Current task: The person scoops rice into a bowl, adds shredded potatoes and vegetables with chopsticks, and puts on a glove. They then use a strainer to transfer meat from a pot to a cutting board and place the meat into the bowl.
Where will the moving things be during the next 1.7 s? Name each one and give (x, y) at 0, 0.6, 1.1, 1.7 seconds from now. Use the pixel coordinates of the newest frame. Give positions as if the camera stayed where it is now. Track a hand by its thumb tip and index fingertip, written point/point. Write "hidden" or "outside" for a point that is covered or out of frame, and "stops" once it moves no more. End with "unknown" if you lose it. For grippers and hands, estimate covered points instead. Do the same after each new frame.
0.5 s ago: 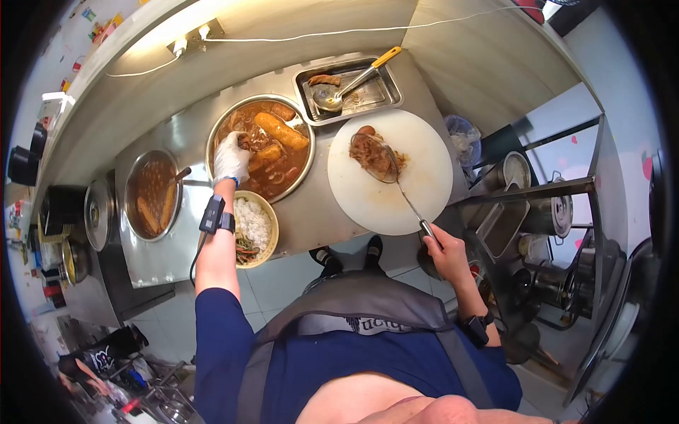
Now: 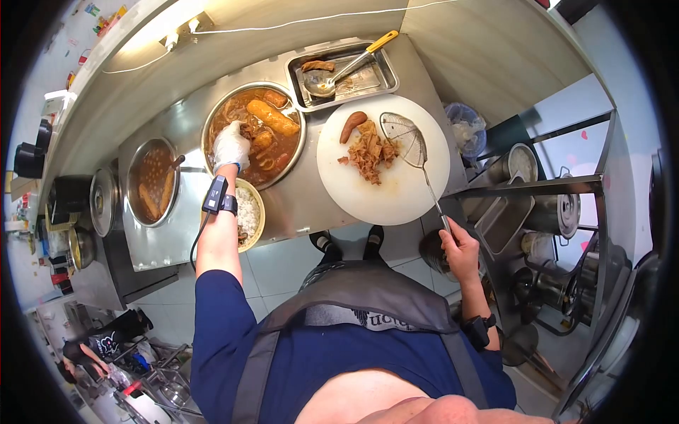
wire mesh strainer: (416, 156) (283, 146) (275, 161) (278, 159)
dark piece of braised meat: (247, 130) (249, 129) (269, 137) (373, 151)
left hand: (242, 138)/(242, 127) (252, 141)/(247, 126) (258, 136)/(261, 134) (371, 157)/(371, 144)
right hand: (444, 232)/(449, 215) (314, 191)/(311, 192) (295, 210)/(305, 192) (413, 98)/(407, 96)

